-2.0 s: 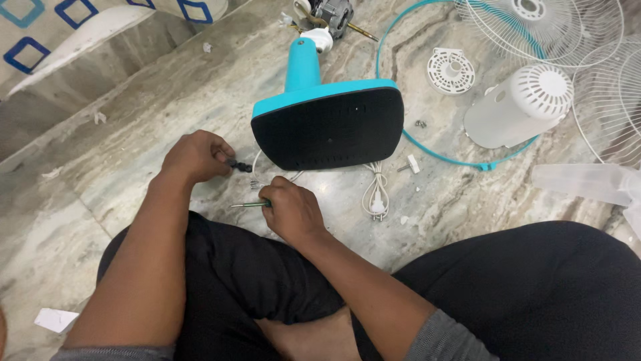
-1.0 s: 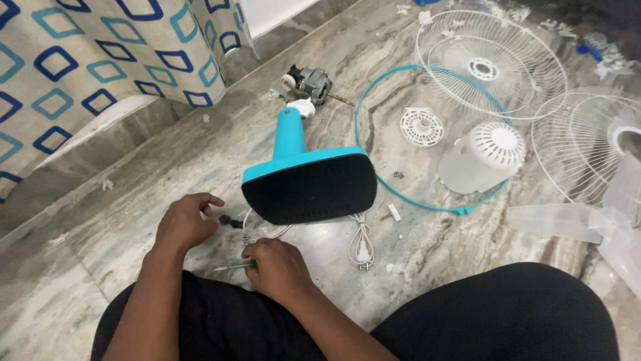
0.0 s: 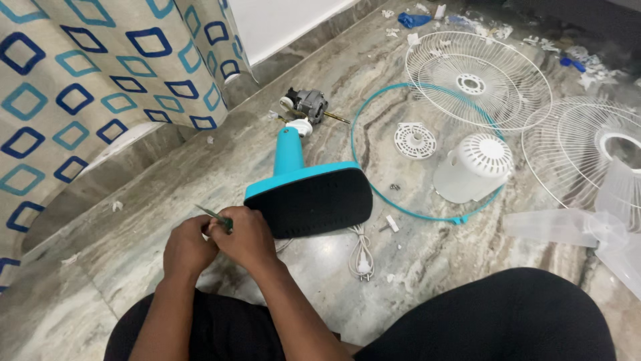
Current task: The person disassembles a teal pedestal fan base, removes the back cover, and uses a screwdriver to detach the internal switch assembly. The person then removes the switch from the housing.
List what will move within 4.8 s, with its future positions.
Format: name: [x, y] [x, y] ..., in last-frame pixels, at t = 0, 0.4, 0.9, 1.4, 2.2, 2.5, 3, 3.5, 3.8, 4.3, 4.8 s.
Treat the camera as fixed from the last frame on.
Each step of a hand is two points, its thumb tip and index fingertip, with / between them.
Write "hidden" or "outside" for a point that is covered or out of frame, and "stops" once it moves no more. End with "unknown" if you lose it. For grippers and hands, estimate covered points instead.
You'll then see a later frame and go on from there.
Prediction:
green-handled screwdriver: [217, 218] [221, 233] [248, 234] [261, 223] [291, 184] [329, 174] [379, 194] [383, 187] [381, 191] [379, 187] [384, 185]
black base cover plate: [311, 204] [311, 204] [311, 204] [311, 204] [296, 210] [301, 212] [306, 206] [309, 209] [310, 212] [308, 214] [314, 221]
left hand: [218, 232]/[217, 227] [219, 241]/[221, 227] [217, 239]/[222, 222] [228, 231]/[230, 211] [240, 216]/[237, 213] [241, 215]/[242, 217] [245, 210]/[241, 213] [251, 212]/[244, 214] [253, 212]/[242, 216] [254, 213]/[244, 217] [250, 213]/[252, 233]
right hand: [213, 224]/[218, 224] [210, 237]/[217, 229] [243, 241]/[246, 237] [253, 232]/[257, 230] [279, 191]/[283, 188] [316, 178]/[323, 168] [356, 195]/[369, 181] [357, 191]/[371, 181] [355, 193]/[372, 186] [356, 193]/[373, 186] [366, 182]/[376, 187]

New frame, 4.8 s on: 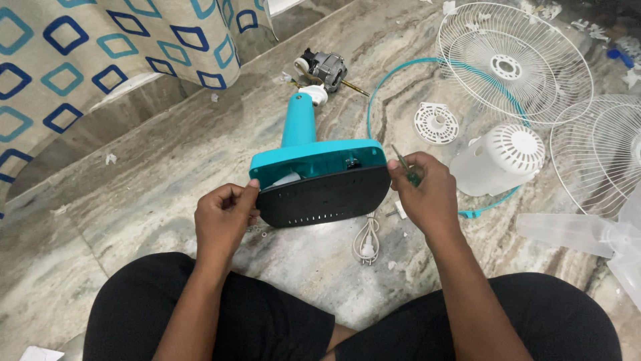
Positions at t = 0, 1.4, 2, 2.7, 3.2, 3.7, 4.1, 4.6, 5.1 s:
green-handled screwdriver: [407, 167] [345, 209] [317, 219] [318, 211] [312, 216] [311, 220] [307, 221] [298, 231] [297, 232]
black base cover plate: [324, 198] [251, 228] [190, 225] [168, 182] [174, 185] stops
left hand: [257, 182]/[257, 203] [180, 206]/[192, 205] [103, 218]/[107, 205] [123, 225]/[117, 209] [126, 215]/[128, 210] [203, 209]/[205, 193] [222, 203]/[234, 193] [224, 203]/[230, 194] [223, 212]/[226, 203]
right hand: [388, 162]/[397, 168] [318, 242]/[338, 237] [290, 247]/[316, 244] [294, 236]/[316, 236] [295, 239]/[318, 240] [296, 239]/[318, 238] [296, 241]/[316, 240] [294, 241]/[306, 236] [294, 242]/[303, 234]

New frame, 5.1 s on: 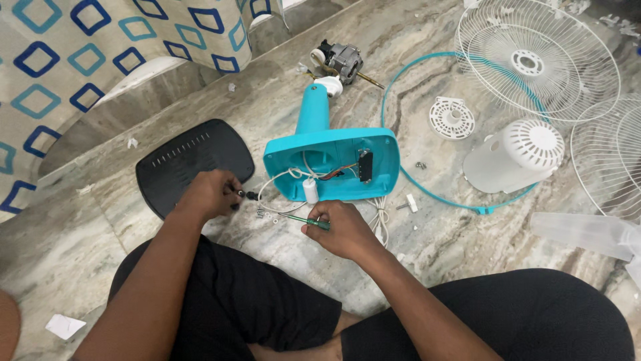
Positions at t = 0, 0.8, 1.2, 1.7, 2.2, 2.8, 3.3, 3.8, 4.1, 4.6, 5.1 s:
green-handled screwdriver: [307, 221] [302, 202] [302, 201] [304, 203] [308, 207] [305, 216] [297, 223] stops
small black rubber foot: [240, 194] [270, 194] [272, 198] [273, 202] [276, 202] [244, 196] [249, 201] stops
left hand: [237, 199]/[240, 191] [271, 204]/[271, 188] [277, 207]/[277, 192] [279, 212]/[282, 193] [277, 209]/[283, 195] [245, 206]/[245, 190] [244, 212]/[246, 198] [244, 212]/[247, 198] [238, 209]/[241, 199] [252, 202]/[255, 189] [244, 197]/[247, 183]
right hand: [304, 230]/[313, 223] [299, 206]/[303, 200] [302, 204]/[306, 200] [305, 209]/[309, 199] [302, 213]/[309, 206] [303, 219]/[309, 213] [310, 227]/[302, 221] stops

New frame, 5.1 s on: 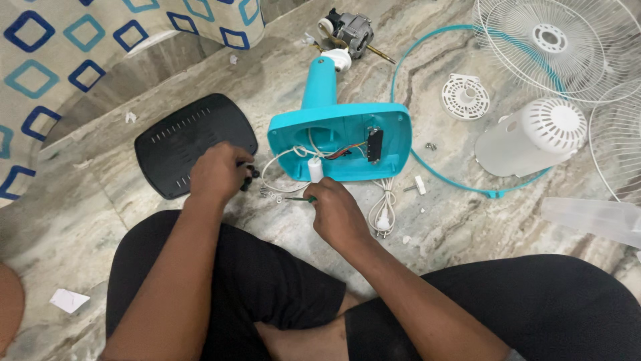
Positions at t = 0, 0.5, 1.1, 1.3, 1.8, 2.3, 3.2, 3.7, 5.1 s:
green-handled screwdriver: [304, 199] [304, 198] [305, 199] [305, 199] [305, 199] [306, 200] [305, 200] [348, 174] [358, 192]
left hand: [248, 173]/[251, 158] [237, 179]/[246, 161] [247, 175]/[245, 160] [240, 174]/[247, 162] [241, 172]/[245, 164] [245, 170]/[248, 156] [255, 174]/[255, 164] [298, 150]/[293, 145] [330, 172]/[320, 162]
right hand: [317, 205]/[308, 199] [317, 203]/[307, 198] [319, 204]/[309, 198] [318, 205]/[308, 198] [318, 203]/[309, 197] [319, 205]/[309, 198] [319, 206]/[311, 199] [356, 189]/[350, 179] [364, 205]/[363, 190]

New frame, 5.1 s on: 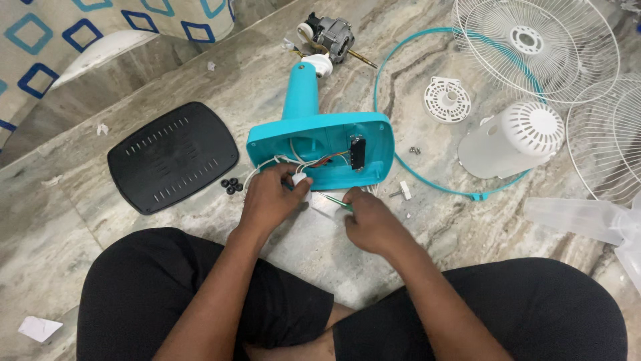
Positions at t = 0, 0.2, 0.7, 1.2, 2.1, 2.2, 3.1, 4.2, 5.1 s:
green-handled screwdriver: [340, 203] [354, 205] [388, 208] [424, 158] [377, 153] [376, 152] [341, 211] [393, 159] [433, 139]
teal fan base housing: [319, 145] [321, 146] [318, 144] [318, 143] [272, 121] [271, 121] [275, 102] [311, 138] [326, 143]
bundled white power cord with plug: [365, 218] [365, 218] [365, 218] [365, 218] [365, 218] [365, 218] [353, 231] [363, 231] [363, 231]
left hand: [310, 184]/[299, 173] [311, 186]/[297, 179] [312, 192]/[301, 170] [308, 184]/[299, 164] [325, 187]/[263, 118] [323, 193]/[264, 126] [302, 165]/[269, 107] [327, 188]/[321, 147] [321, 183]/[296, 169]
right hand: [346, 216]/[345, 200] [358, 223]/[366, 218] [389, 221]/[393, 215] [412, 167]/[408, 165] [355, 162]/[344, 152] [354, 164]/[344, 153] [358, 222]/[339, 205] [393, 175]/[384, 169] [419, 126]/[416, 146]

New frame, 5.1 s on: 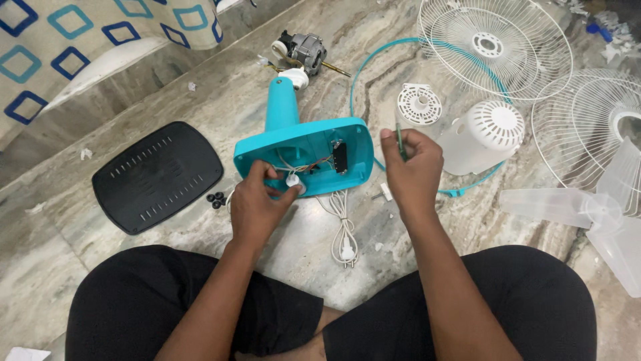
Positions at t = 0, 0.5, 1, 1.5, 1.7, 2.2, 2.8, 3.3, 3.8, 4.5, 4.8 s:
green-handled screwdriver: [401, 142] [373, 135] [358, 196] [360, 202] [345, 207] [353, 195] stops
left hand: [300, 192]/[274, 180] [307, 188]/[297, 188] [334, 194]/[331, 185] [323, 168]/[337, 176] [323, 164]/[337, 172] [321, 162]/[343, 168] stops
right hand: [386, 131]/[387, 149] [369, 140]/[363, 149] [365, 212]/[361, 207] [360, 220]/[359, 208] [349, 219]/[355, 219] [357, 208]/[359, 213] [360, 211]/[357, 215] [352, 207]/[351, 212] [347, 208]/[347, 216] [345, 207]/[351, 206] [351, 209]/[349, 211]

